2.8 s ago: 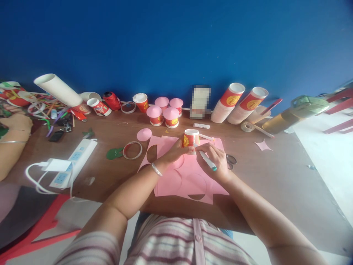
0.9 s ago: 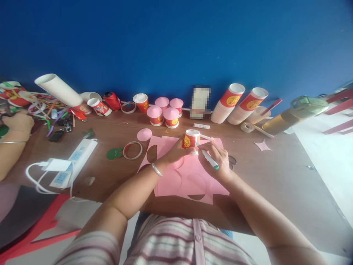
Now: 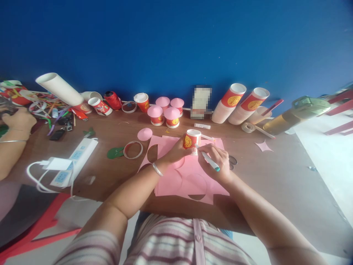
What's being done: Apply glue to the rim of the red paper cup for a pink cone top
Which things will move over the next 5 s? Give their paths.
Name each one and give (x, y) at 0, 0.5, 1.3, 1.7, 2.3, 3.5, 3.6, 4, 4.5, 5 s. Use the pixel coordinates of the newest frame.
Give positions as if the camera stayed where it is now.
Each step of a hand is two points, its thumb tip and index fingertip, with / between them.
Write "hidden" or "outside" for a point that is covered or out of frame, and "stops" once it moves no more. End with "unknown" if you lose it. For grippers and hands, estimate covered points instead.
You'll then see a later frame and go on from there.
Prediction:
white glue pen with teal end: (210, 161) (212, 160) (207, 160) (210, 161) (209, 159) (215, 150) (215, 150) (212, 153) (215, 158) (212, 158)
left hand: (199, 149)/(195, 141) (200, 150)/(197, 142) (199, 149)/(196, 141) (199, 150)/(196, 140) (199, 150)/(196, 141) (195, 146)/(197, 143) (195, 145)/(197, 143) (198, 149)/(197, 148) (196, 148)/(195, 142) (198, 150)/(194, 146)
right hand: (201, 152)/(199, 152) (204, 149)/(201, 149) (199, 152)/(196, 153) (201, 151)/(198, 152) (200, 151)/(198, 150) (206, 146)/(206, 145) (205, 147)/(205, 146) (203, 149)/(203, 149) (204, 148)/(204, 149) (202, 149)/(200, 148)

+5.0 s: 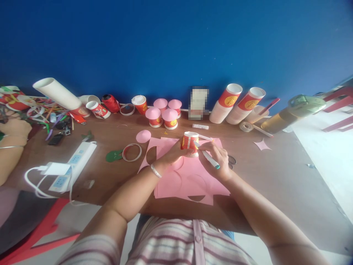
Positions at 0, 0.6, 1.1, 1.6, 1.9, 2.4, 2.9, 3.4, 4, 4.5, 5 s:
right hand: (200, 150)/(198, 149) (201, 150)/(200, 152) (199, 153)/(196, 153) stops

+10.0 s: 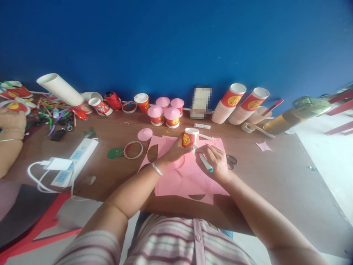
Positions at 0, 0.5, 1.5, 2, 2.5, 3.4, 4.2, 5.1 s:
white glue pen with teal end: (205, 160) (203, 161) (215, 158) (213, 145) (208, 148) (209, 149) (200, 157) (203, 158)
left hand: (196, 147)/(193, 137) (197, 147)/(194, 137) (196, 146)/(195, 141) (190, 141)/(191, 133) (187, 139)/(191, 132) (194, 140)/(195, 135) unknown
right hand: (199, 154)/(196, 154) (200, 155)/(193, 153) (205, 149)/(203, 149) (207, 142)/(203, 140) (202, 146)/(200, 144) (203, 147)/(201, 143) (196, 154)/(189, 148) (200, 155)/(195, 149)

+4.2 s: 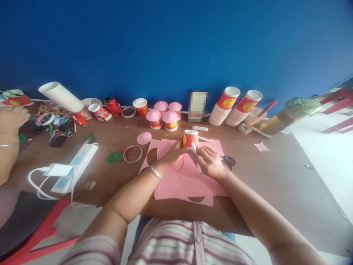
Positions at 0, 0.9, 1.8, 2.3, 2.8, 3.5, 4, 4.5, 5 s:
white glue pen with teal end: (197, 159) (200, 160) (203, 158) (206, 155) (209, 154) (199, 160) (198, 159) (202, 161) (198, 159)
right hand: (195, 156)/(187, 151) (197, 157)/(193, 151) (199, 154)/(195, 149) (201, 150)/(198, 147) (202, 149)/(200, 147) (198, 157)/(191, 152) (198, 156)/(191, 151) (198, 156)/(193, 152) (197, 156)/(189, 151)

